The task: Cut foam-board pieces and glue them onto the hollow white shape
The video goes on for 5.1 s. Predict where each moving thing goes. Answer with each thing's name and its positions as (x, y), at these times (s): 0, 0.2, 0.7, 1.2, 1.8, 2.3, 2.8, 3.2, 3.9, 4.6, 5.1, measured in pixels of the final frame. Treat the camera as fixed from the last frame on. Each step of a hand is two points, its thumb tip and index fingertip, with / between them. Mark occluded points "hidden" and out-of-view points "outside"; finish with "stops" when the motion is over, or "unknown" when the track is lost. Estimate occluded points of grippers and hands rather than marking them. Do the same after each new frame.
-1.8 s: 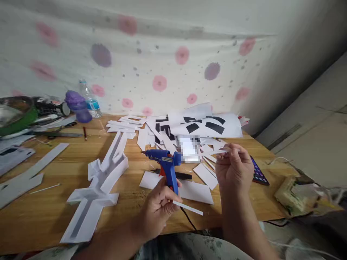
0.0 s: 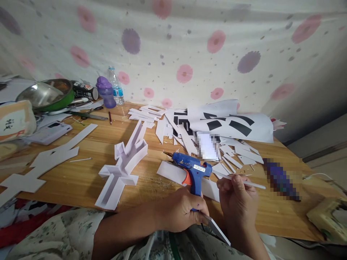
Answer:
blue hot glue gun: (195, 168) (195, 167) (197, 170) (184, 172) (206, 176) (223, 195) (213, 208) (225, 211) (199, 194) (195, 195) (191, 203)
long translucent glue stick: (239, 181) (236, 182) hidden hidden (246, 199) (294, 236) (283, 244) (281, 245) (248, 219) (253, 227) (257, 249)
small rectangular white foam-board piece: (219, 230) (218, 228) (217, 236) (204, 246) (186, 218) (168, 177) (169, 186) (171, 204) (143, 166) (136, 158) (145, 162)
left hand: (216, 223)/(207, 228) (215, 222)/(208, 226) (209, 227)/(206, 226) (195, 235)/(192, 236) (180, 213)/(177, 210) (164, 181)/(159, 185) (161, 189)/(160, 195) (160, 203)/(163, 208) (132, 167)/(131, 170) (127, 165)/(124, 167) (139, 174)/(130, 183)
right hand: (233, 175)/(235, 183) (230, 177)/(224, 182) (201, 193)/(200, 184) (189, 207)/(185, 186) (199, 187)/(192, 179) (207, 210)/(203, 204) (198, 221)/(195, 216) (210, 223)/(202, 215) (184, 208)/(180, 203) (177, 208)/(173, 203) (168, 215)/(169, 214)

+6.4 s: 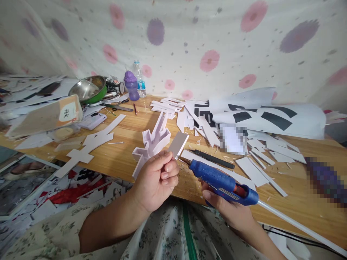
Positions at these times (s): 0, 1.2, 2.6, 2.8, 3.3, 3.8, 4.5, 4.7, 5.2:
blue hot glue gun: (222, 183) (232, 182) (240, 180) (240, 180) (238, 181) (239, 180) (221, 153) (218, 148) (213, 139)
long translucent glue stick: (302, 230) (319, 236) (335, 217) (334, 214) (328, 210) (325, 218) (293, 199) (288, 191) (274, 174)
small rectangular white foam-board piece: (178, 144) (180, 149) (179, 168) (179, 168) (176, 170) (174, 160) (208, 178) (210, 177) (202, 159)
left hand: (174, 153)/(164, 163) (175, 156)/(165, 163) (170, 169)/(164, 169) (171, 168)/(167, 169) (168, 170)/(162, 173) (168, 164)/(167, 158) (203, 180)/(206, 172) (206, 179)/(207, 174) (200, 164)/(202, 154)
right hand: (202, 187)/(210, 199) (207, 186)/(213, 189) (223, 194)/(216, 191) (224, 190)/(221, 195) (224, 195)/(219, 196) (227, 195)/(215, 187) (223, 156)/(200, 157) (221, 153)/(197, 155) (241, 127)/(237, 125)

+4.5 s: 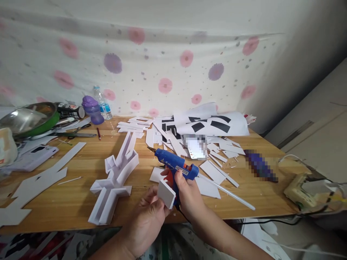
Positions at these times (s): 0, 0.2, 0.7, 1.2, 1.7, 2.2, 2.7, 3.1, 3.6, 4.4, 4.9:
blue hot glue gun: (177, 165) (173, 162) (168, 155) (167, 154) (166, 157) (171, 163) (173, 163) (174, 163) (172, 164) (169, 167) (169, 167)
long translucent glue stick: (226, 191) (222, 186) (211, 174) (207, 171) (207, 176) (214, 185) (212, 180) (211, 180) (211, 181) (213, 183) (213, 184)
small rectangular white foam-board piece: (166, 194) (169, 192) (160, 176) (160, 174) (158, 178) (163, 185) (164, 185) (165, 184) (164, 184) (165, 187) (163, 188)
left hand: (162, 198)/(166, 188) (164, 196)/(167, 189) (158, 182)/(161, 171) (158, 180)/(161, 170) (158, 183)/(159, 172) (161, 191)/(163, 184) (164, 187)/(167, 190) (164, 187)/(167, 191) (164, 188)/(167, 190) (161, 194)/(168, 189) (160, 196)/(168, 189)
right hand: (176, 169)/(163, 173) (173, 167)/(159, 172) (197, 136)/(195, 135) (195, 136)/(196, 133) (211, 157)/(207, 151) (224, 195)/(216, 190) (219, 187)/(215, 183) (212, 188)/(213, 185) (216, 187)/(216, 184) (217, 185)/(216, 181) (215, 183)/(211, 185)

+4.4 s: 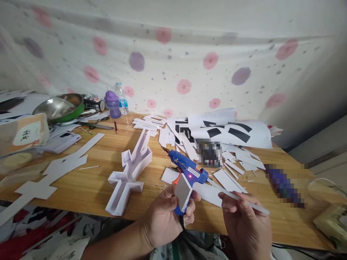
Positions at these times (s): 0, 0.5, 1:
blue hot glue gun: (189, 171) (188, 171) (199, 174)
long translucent glue stick: (237, 197) (237, 198) (243, 211)
small rectangular white foam-board piece: (183, 191) (181, 192) (187, 200)
left hand: (179, 198)/(186, 194) (178, 200)/(186, 194) (181, 206)/(184, 198)
right hand: (240, 200)/(238, 195) (237, 197)/(232, 198) (200, 181)/(190, 180)

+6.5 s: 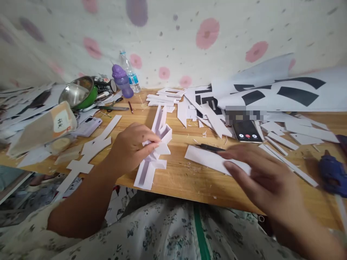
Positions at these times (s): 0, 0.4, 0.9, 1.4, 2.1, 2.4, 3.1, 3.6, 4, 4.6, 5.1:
small rectangular white foam-board piece: (160, 147) (165, 150) (163, 152) (159, 155) (160, 155) (160, 155) (160, 155) (161, 156) (163, 157) stops
left hand: (158, 141)/(161, 144) (164, 146)/(167, 151) (144, 145)/(149, 145) (146, 149)/(151, 151) (145, 150)/(153, 150) (145, 150)/(153, 151) (147, 150)/(153, 153) stops

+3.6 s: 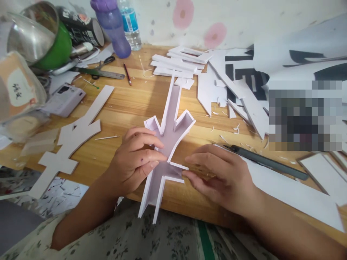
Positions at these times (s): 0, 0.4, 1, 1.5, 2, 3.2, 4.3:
small rectangular white foam-board piece: (179, 168) (179, 166) (180, 167) (180, 167) (180, 166) (179, 166) (183, 176)
left hand: (155, 157)/(166, 161) (152, 158)/(167, 161) (154, 159)/(166, 162) (155, 159)/(167, 162) (154, 160)/(166, 162) (153, 161)/(166, 162) (137, 168)/(140, 148)
right hand: (188, 170)/(187, 170) (188, 168)/(187, 174) (188, 169)/(188, 175) (188, 169)/(188, 177) (188, 168)/(187, 175) (187, 166)/(185, 173) (220, 193)/(221, 197)

